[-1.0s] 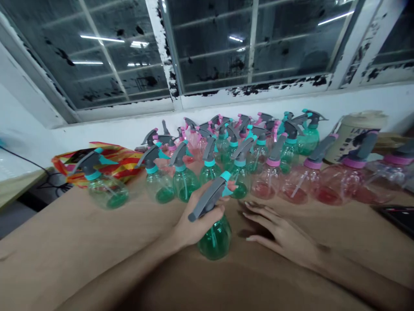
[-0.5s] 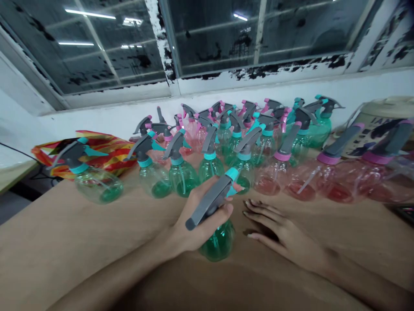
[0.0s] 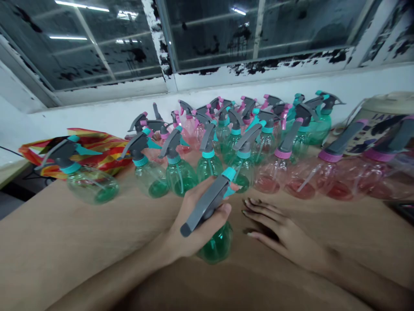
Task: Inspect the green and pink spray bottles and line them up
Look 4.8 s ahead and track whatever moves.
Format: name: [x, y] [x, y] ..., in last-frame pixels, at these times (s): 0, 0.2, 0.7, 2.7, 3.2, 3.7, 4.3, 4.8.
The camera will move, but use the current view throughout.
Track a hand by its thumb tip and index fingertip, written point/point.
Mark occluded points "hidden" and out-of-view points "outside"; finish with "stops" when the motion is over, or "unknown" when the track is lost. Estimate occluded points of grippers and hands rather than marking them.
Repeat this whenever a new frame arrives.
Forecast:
left hand: [228, 204]/[234, 199] [225, 208]/[238, 194] [223, 212]/[239, 190] [227, 204]/[231, 202] [227, 204]/[237, 188] [227, 206]/[235, 190] [224, 204]/[234, 196] [225, 202]/[232, 186]

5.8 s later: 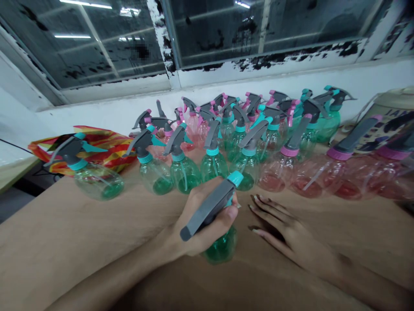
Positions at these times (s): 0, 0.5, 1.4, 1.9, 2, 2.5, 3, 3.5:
green spray bottle with grey and teal trigger: [215, 227] [164, 218] [109, 208] [126, 181] [125, 179] [123, 173] stops
green spray bottle with grey and teal trigger: [153, 168] [153, 168] [153, 168] [153, 168] [153, 168] [153, 171] [134, 211] [200, 265]
right hand: [259, 233]/[250, 207] [260, 233]/[251, 206] [252, 236]/[247, 213] [154, 198]/[165, 180] [140, 190]/[161, 166] [137, 181]/[161, 161] [120, 226]/[145, 195] [190, 303]/[213, 242]

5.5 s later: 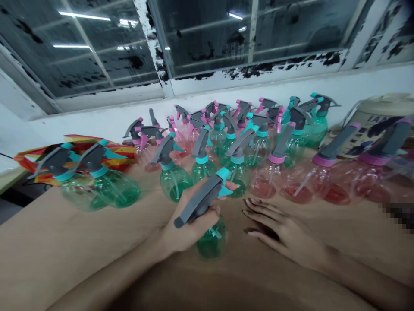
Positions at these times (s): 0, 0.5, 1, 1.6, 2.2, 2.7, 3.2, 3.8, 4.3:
left hand: [217, 210]/[232, 186] [221, 205]/[230, 189] [217, 199]/[216, 198] [220, 201]/[226, 193] [219, 200]/[222, 196] [217, 202]/[216, 201] unknown

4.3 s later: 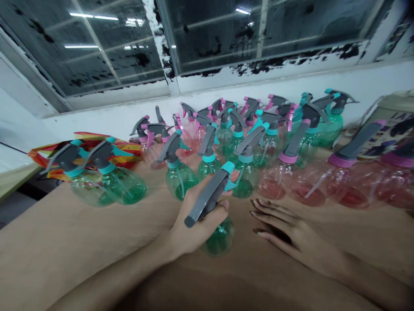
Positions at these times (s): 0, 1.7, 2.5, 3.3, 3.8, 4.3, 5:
green spray bottle with grey and teal trigger: [215, 220] [209, 222] [142, 198] [152, 177] stops
green spray bottle with grey and teal trigger: [179, 174] [179, 174] [179, 174] [179, 176] [178, 189] [205, 286] [221, 245]
left hand: [226, 201]/[232, 192] [221, 214]/[212, 199] [141, 190]/[135, 192] [152, 172]/[145, 162] [131, 223]/[117, 195] [240, 268]/[231, 212] [233, 215]/[247, 190]
right hand: [265, 236]/[253, 213] [264, 235]/[252, 215] [234, 223]/[228, 208] [165, 187]/[189, 164] [162, 203]/[186, 180] outside/[227, 261] [269, 241]/[261, 217]

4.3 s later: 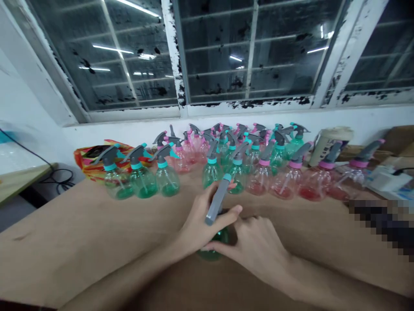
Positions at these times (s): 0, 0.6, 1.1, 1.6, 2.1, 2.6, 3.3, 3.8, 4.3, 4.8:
green spray bottle with grey and teal trigger: [214, 228] [224, 208] [225, 202] [225, 198] [224, 200] stops
left hand: [235, 205]/[231, 181] [231, 190]/[240, 175] [231, 190]/[242, 176] [239, 185]/[238, 187] [236, 188]/[241, 178] [236, 188]/[241, 180] [232, 184]/[234, 186] [232, 186]/[235, 176] [233, 185]/[236, 177] [232, 185]/[234, 186]
right hand: [205, 242]/[226, 225] [256, 219]/[250, 206] [255, 220]/[247, 206] stops

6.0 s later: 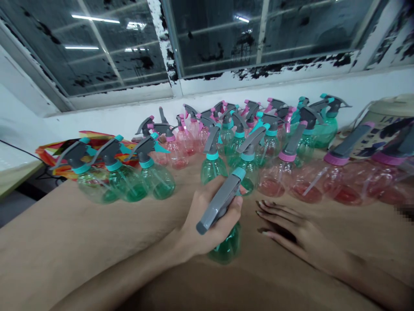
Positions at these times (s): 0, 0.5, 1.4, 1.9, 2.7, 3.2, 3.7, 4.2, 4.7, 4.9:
green spray bottle with grey and teal trigger: [223, 227] [221, 224] [222, 224] [222, 226] [222, 228] [178, 208] [177, 178] [175, 174] [177, 179] [177, 179]
green spray bottle with grey and teal trigger: [213, 164] [213, 164] [213, 164] [213, 164] [213, 164] [213, 164] [213, 164] [215, 171] [212, 212] [217, 254]
left hand: [239, 198]/[244, 195] [238, 198]/[241, 187] [238, 199]/[242, 183] [239, 196]/[238, 203] [230, 224]/[223, 200] [185, 204]/[179, 196] [184, 176]/[177, 166] [178, 180]/[172, 161] [204, 228]/[191, 187] [237, 243]/[221, 191]
right hand: [269, 236]/[258, 213] [269, 235]/[258, 213] [269, 236]/[257, 214] [269, 236]/[258, 213] [269, 234]/[257, 214] [258, 219]/[251, 209] [210, 173]/[223, 157] [205, 172]/[220, 164] [203, 222]/[223, 193] [205, 276]/[230, 223]

